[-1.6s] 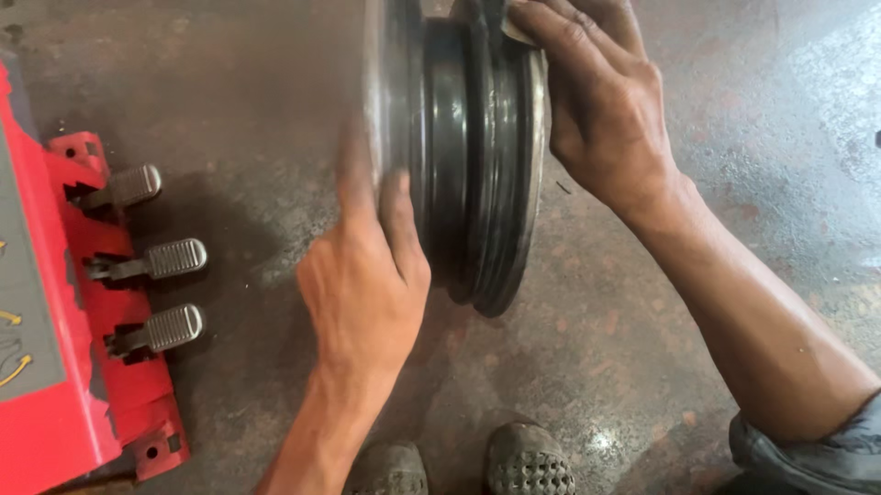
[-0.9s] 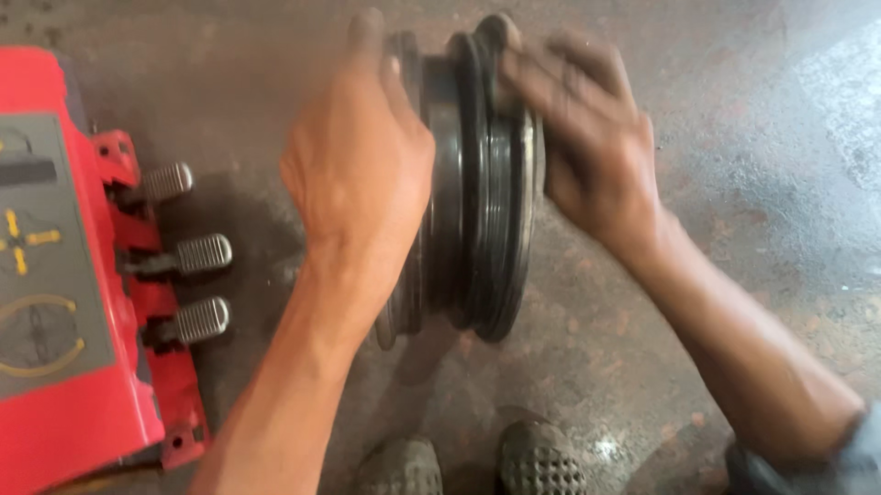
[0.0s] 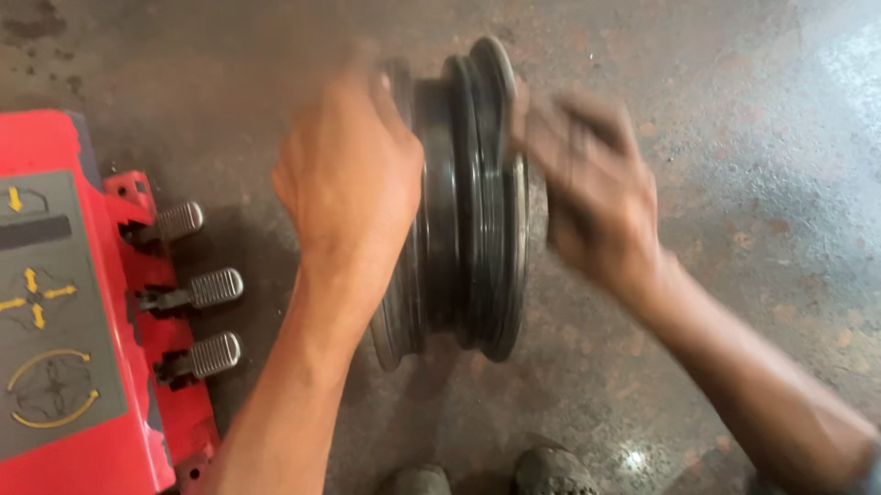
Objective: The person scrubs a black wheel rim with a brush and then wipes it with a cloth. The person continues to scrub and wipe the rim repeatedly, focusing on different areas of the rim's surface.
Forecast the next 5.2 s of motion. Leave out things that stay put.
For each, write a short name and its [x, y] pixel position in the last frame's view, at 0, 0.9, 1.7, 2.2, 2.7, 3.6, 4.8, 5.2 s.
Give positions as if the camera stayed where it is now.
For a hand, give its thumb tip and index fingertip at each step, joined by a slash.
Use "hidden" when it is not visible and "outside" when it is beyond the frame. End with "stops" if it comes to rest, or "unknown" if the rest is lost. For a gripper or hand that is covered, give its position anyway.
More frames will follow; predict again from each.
black metal wheel rim: [445, 206] [440, 208] [444, 207] [425, 209] [430, 204] [429, 199] [417, 204] [417, 202]
small piece of sandpaper: [512, 135] [507, 201] [475, 54] [474, 220] [466, 83] hidden [454, 63] [463, 101]
left hand: [382, 77]/[369, 45] [387, 65]/[378, 55] [394, 187]/[339, 106] [359, 92]/[334, 34] [372, 84]/[359, 48] [372, 72]/[354, 36] [357, 116]/[322, 49] [358, 90]/[321, 19]
right hand: [550, 139]/[509, 119] [531, 193]/[504, 177] [482, 80]/[470, 35] [514, 199]/[463, 204] [509, 104]/[473, 74] [535, 124]/[490, 106] [501, 124]/[461, 92] [476, 166]/[453, 154]

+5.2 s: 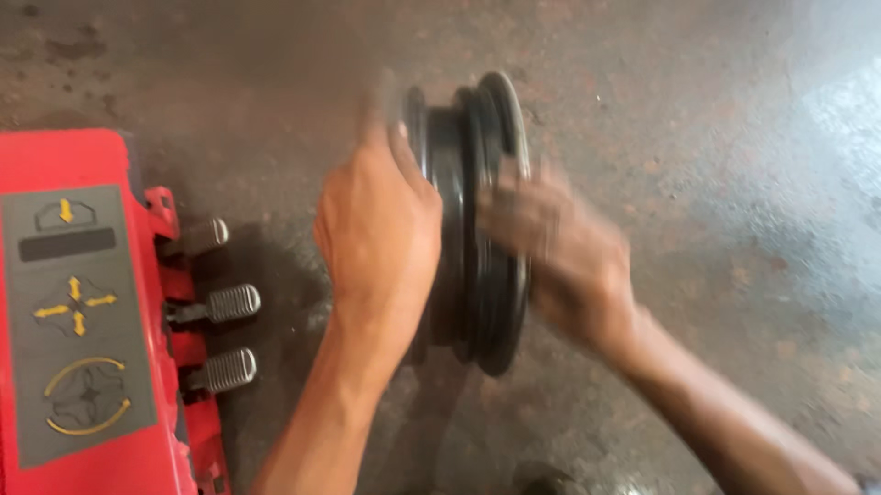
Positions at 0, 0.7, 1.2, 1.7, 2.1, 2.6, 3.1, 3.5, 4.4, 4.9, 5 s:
black metal wheel rim: [452, 226] [454, 216] [447, 221] [445, 223] [450, 226] [440, 255] [449, 242] [434, 247] [440, 234] [443, 220] [446, 221]
small piece of sandpaper: [498, 136] [509, 193] [496, 152] [482, 112] hidden hidden hidden hidden [499, 140] [500, 201] [509, 114]
left hand: [405, 122]/[374, 59] [404, 121]/[383, 63] [405, 117]/[381, 61] [396, 114]/[377, 60] [405, 235]/[357, 171] [393, 149]/[376, 130] [391, 139]/[381, 139] [389, 133]/[382, 145] [389, 145]/[373, 79] [396, 110]/[376, 61] [391, 128]/[374, 87]
right hand: [506, 194]/[488, 183] [545, 175]/[508, 161] [542, 139]/[497, 131] [524, 122]/[486, 113] [505, 111]/[486, 65] [541, 178]/[514, 138] [528, 152]/[491, 125] [496, 201]/[470, 204] [524, 142]/[499, 123] [530, 184]/[488, 165] [539, 139]/[495, 102]

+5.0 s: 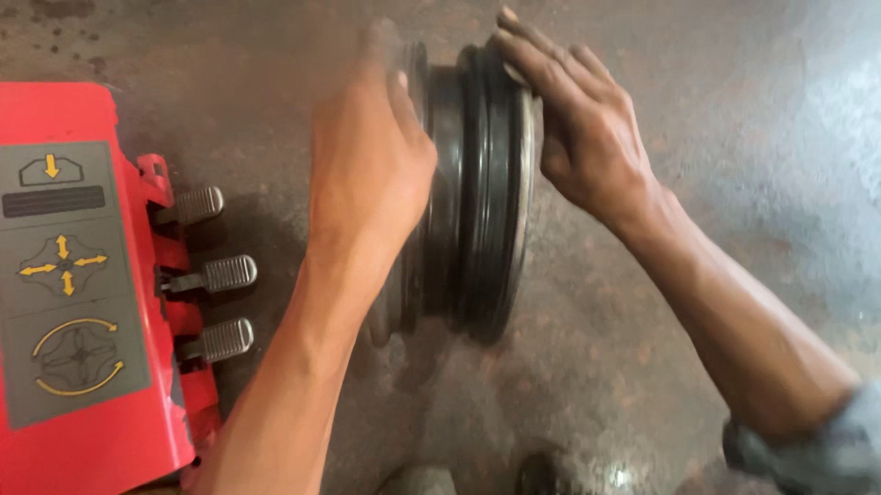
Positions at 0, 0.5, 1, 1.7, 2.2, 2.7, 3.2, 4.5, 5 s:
black metal wheel rim: [447, 190] [444, 180] [439, 177] [437, 208] [430, 206] [432, 209] [430, 202] [430, 203] [428, 222]
small piece of sandpaper: [516, 74] [482, 150] [496, 83] [495, 97] [478, 168] [470, 141] [480, 52] [476, 55] [468, 169]
left hand: [391, 87]/[373, 44] [397, 55]/[379, 15] [398, 53]/[383, 11] [376, 178]/[329, 114] [376, 115]/[364, 109] [377, 110]/[349, 70] [374, 112]/[359, 100] [370, 76]/[354, 28] [358, 151]/[355, 139]
right hand: [547, 103]/[502, 59] [500, 182]/[473, 164] [541, 116]/[496, 94] [530, 131]/[488, 99] [500, 179]/[467, 170] [509, 138]/[466, 139] [504, 98]/[477, 58] [455, 99]/[464, 45] [492, 212]/[461, 173]

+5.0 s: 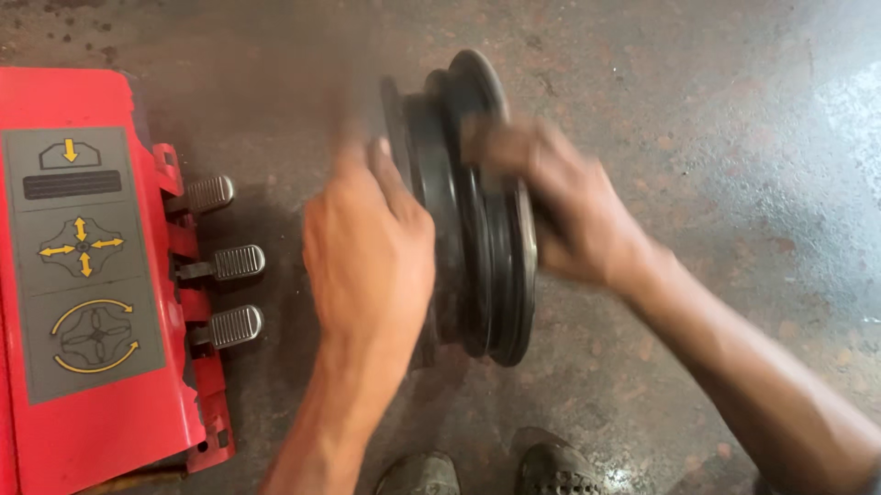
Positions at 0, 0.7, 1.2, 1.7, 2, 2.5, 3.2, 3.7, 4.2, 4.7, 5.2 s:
black metal wheel rim: [445, 213] [442, 211] [434, 193] [437, 182] [438, 185] [437, 194] [428, 197] [427, 180] [429, 183] [435, 183] [427, 177]
small piece of sandpaper: [485, 162] [514, 183] [490, 92] [506, 81] [498, 79] [495, 92] [491, 111] [502, 76] [491, 76] [514, 172] [499, 50]
left hand: [380, 142]/[377, 131] [387, 104]/[369, 103] [378, 79]/[374, 113] [382, 55]/[378, 85] [381, 60]/[371, 70] [383, 166]/[353, 115] [379, 91]/[375, 110] [377, 70]/[365, 56] [382, 71]/[373, 55] [386, 53]/[368, 11] [376, 44]/[363, 5]
right hand: [507, 206]/[479, 166] [495, 168]/[488, 136] [478, 182]/[490, 125] [479, 153]/[498, 97] [482, 145]/[492, 92] [477, 140]/[490, 71] [512, 158]/[487, 103] [512, 126]/[499, 73] [515, 140]/[493, 107] [515, 170]/[501, 114] [476, 97]/[484, 16]

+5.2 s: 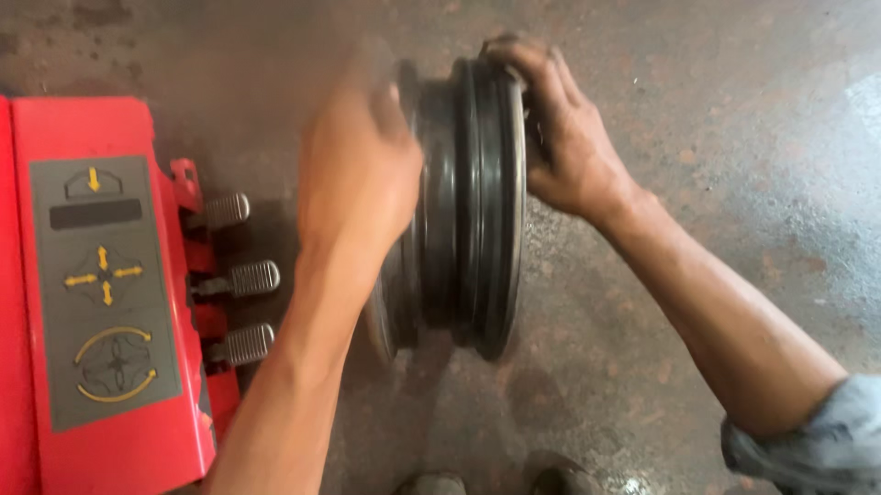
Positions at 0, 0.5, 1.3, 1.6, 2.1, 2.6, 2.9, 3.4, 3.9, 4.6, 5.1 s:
black metal wheel rim: [439, 206] [440, 283] [440, 258] [437, 265] [444, 273] [450, 264] [450, 266] [445, 243] [447, 220] [449, 218] [438, 241]
small piece of sandpaper: [515, 76] hidden hidden [560, 223] [497, 136] [503, 216] [508, 222] [500, 154] [498, 163] [502, 149] [488, 104]
left hand: [389, 76]/[376, 35] [376, 204]/[347, 138] [378, 174]/[374, 152] [379, 166]/[361, 103] [386, 172]/[374, 125] [391, 173]/[359, 115] [396, 170]/[375, 114] [388, 116]/[381, 103] [392, 87]/[385, 84] [395, 86]/[390, 94] [381, 207]/[344, 139]
right hand: [490, 121]/[500, 43] [543, 228]/[513, 162] [469, 303]/[462, 287] [571, 224]/[558, 199] [494, 104]/[496, 85] [508, 178]/[514, 160] [512, 184]/[513, 164] [499, 124]/[502, 102] [486, 144]/[505, 124] [513, 118]/[508, 106] [498, 85]/[497, 73]

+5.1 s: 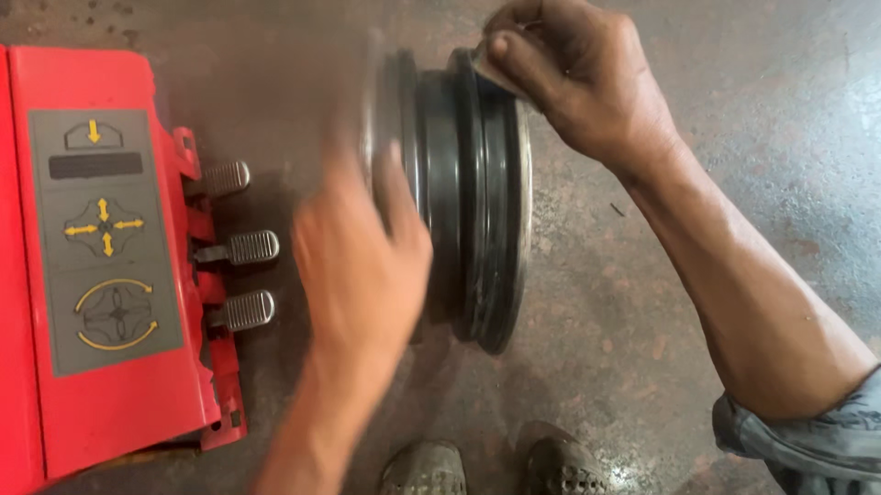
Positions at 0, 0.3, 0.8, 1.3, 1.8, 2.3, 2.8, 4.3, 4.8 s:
black metal wheel rim: [443, 198] [443, 216] [447, 185] [449, 190] [446, 193] [444, 182] [436, 209] [450, 178] [431, 217]
small piece of sandpaper: [493, 70] [494, 144] [501, 129] [492, 72] [498, 223] [491, 44] [499, 165] [488, 60] [489, 205]
left hand: [388, 164]/[354, 94] [395, 174]/[363, 113] [391, 122]/[354, 37] [392, 108]/[367, 45] [391, 61]/[377, 22] [397, 187]/[362, 130] [384, 99]/[364, 55] [390, 47]/[391, 57] [376, 145]/[344, 75]
right hand: [503, 50]/[502, 39] [504, 127]/[501, 119] [496, 123]/[506, 118] [497, 130]/[509, 130] [502, 180]/[505, 177] [505, 33]/[503, 34] [495, 134]/[503, 124] [506, 109]/[519, 113] [494, 159]/[503, 150]

